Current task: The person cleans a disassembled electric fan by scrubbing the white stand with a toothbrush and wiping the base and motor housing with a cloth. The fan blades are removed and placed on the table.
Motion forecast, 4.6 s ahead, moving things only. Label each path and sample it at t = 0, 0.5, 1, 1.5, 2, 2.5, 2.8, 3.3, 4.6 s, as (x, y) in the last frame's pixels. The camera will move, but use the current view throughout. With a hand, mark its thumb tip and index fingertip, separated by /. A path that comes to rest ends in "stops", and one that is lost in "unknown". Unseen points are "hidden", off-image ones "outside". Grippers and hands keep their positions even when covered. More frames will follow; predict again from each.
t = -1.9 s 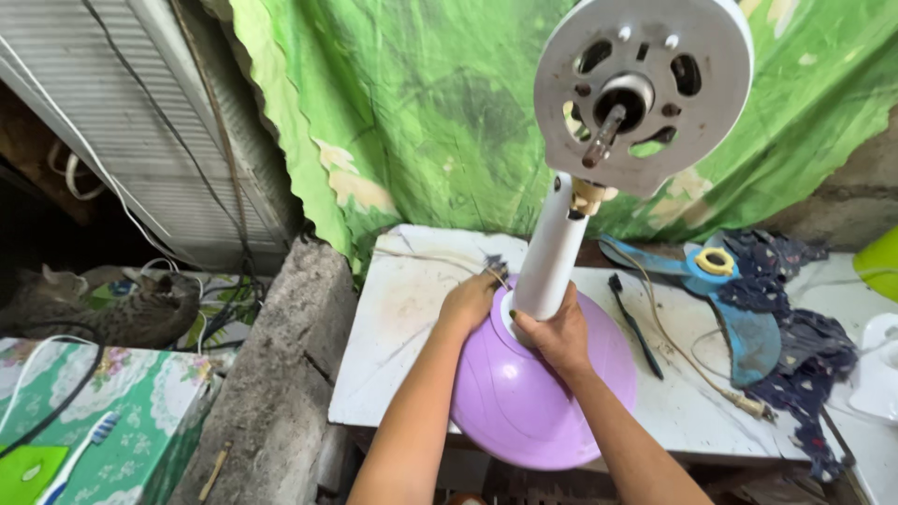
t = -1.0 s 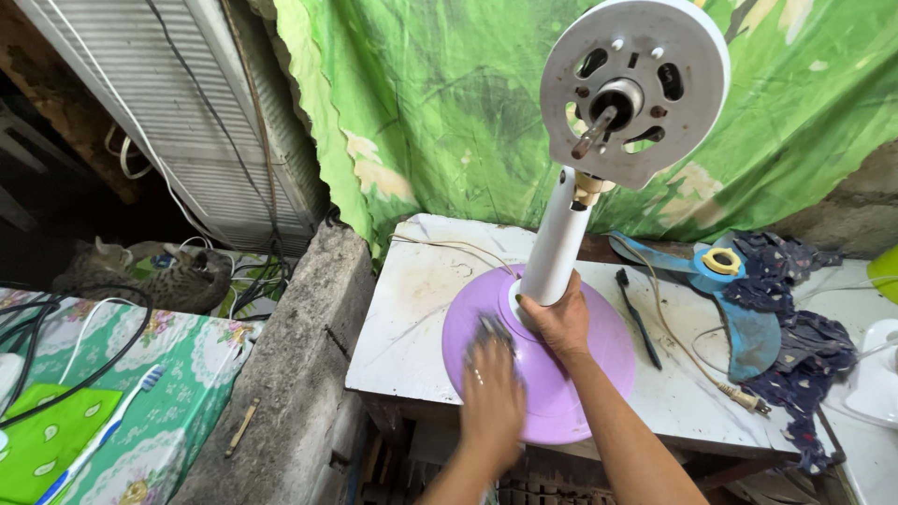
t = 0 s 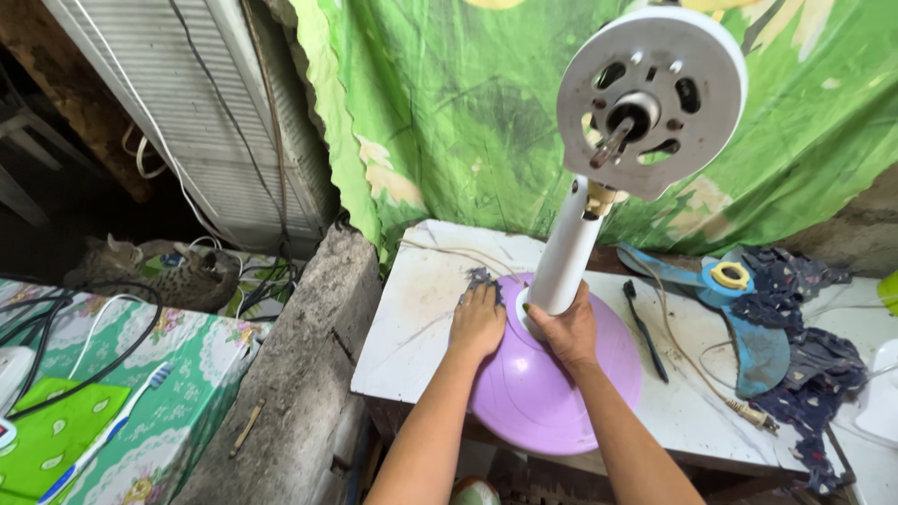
small dark grey wiping cloth: (481, 282) (477, 292) (521, 349) (575, 330) (616, 325) (605, 369) (579, 296) (558, 299) (681, 138)
left hand: (504, 308)/(492, 286) (503, 326)/(485, 299) (544, 384)/(520, 344) (514, 341)/(515, 311) (518, 335)/(518, 314) (521, 340)/(521, 320) (521, 336)/(522, 318) (522, 339)/(523, 322) (525, 341)/(526, 325)
right hand: (527, 305)/(565, 277) (527, 304)/(566, 279) (534, 313)/(565, 280) (577, 351)/(576, 334) (605, 348)/(613, 334) (586, 391)/(605, 365) (594, 279)/(591, 275) (549, 289)/(582, 248) (668, 167)/(667, 146)

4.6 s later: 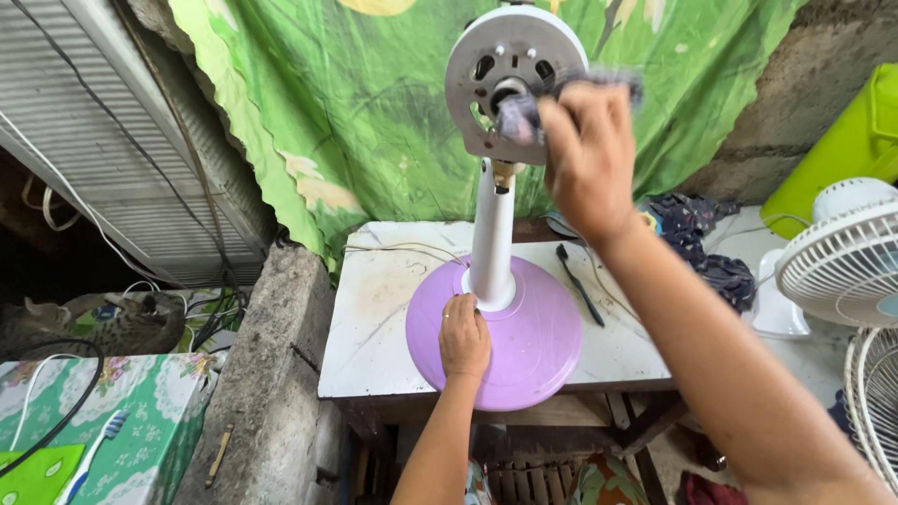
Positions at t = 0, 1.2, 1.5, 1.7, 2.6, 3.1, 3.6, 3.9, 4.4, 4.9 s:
small dark grey wiping cloth: (550, 107) (494, 203) (523, 226) (549, 224) (504, 223) (513, 202) (511, 222) (510, 284) (459, 312) (482, 184)
left hand: (475, 313)/(474, 299) (474, 313)/(471, 297) (473, 312)/(470, 295) (475, 313)/(473, 297) (475, 311)/(474, 295) (476, 314)/(473, 297) (477, 310)/(474, 294) (475, 310)/(472, 295) (460, 316)/(461, 303) (482, 206)/(490, 204)
right hand: (547, 132)/(540, 115) (484, 219)/(523, 176) (486, 243)/(501, 233) (515, 248)/(525, 258) (484, 231)/(515, 194) (505, 209)/(507, 189) (524, 187)/(509, 188) (508, 300)/(512, 286) (472, 333)/(469, 306) (509, 306)/(519, 280)

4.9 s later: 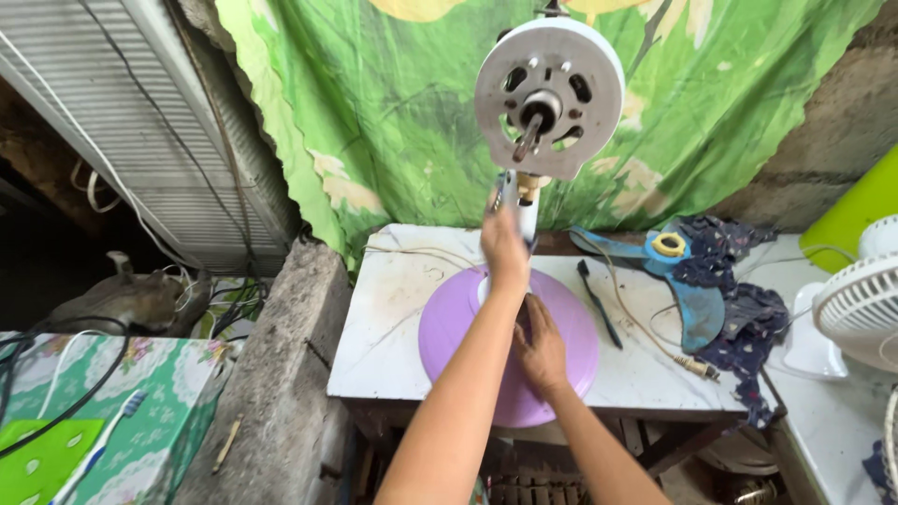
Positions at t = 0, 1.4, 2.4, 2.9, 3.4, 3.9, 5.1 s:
small dark grey wiping cloth: (500, 194) (505, 354) (470, 271) (450, 268) (508, 348) (555, 318) (570, 339)
left hand: (498, 215)/(507, 214) (503, 366)/(494, 331) (480, 294)/(471, 273) (463, 291)/(454, 277) (508, 372)/(511, 342) (476, 330)/(467, 310) (479, 339)/(470, 316)
right hand: (521, 317)/(533, 292) (521, 321)/(523, 304) (524, 320)/(520, 310) (524, 321)/(519, 310) (534, 344)/(525, 326) (535, 335)/(536, 317) (563, 346)/(572, 318)

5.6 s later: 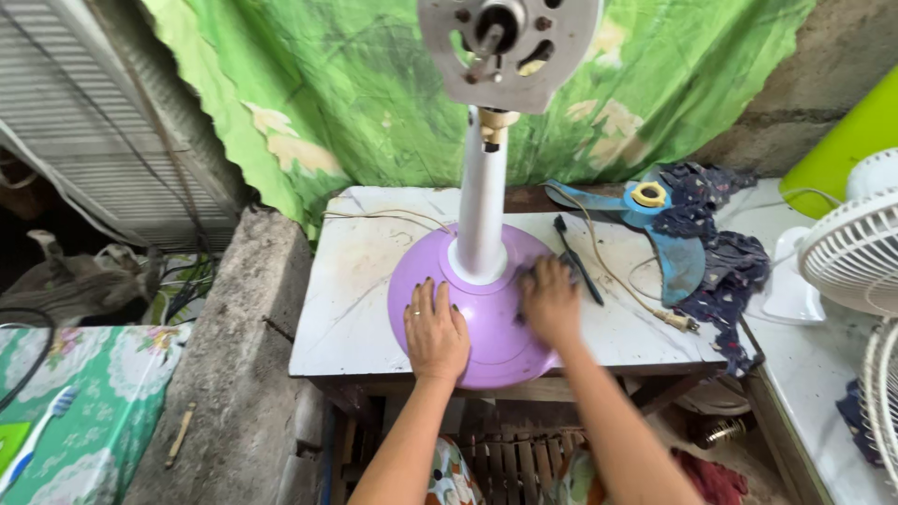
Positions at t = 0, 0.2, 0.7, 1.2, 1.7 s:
small dark grey wiping cloth: (540, 281) (510, 311) (490, 325) (481, 334) (441, 301)
left hand: (451, 306)/(440, 283) (449, 306)/(437, 281) (450, 306)/(439, 282) (447, 306)/(439, 288) (472, 336)/(468, 305)
right hand: (519, 284)/(535, 261) (488, 332)/(505, 294) (475, 364)/(483, 321) (472, 380)/(480, 334) (504, 303)/(502, 278)

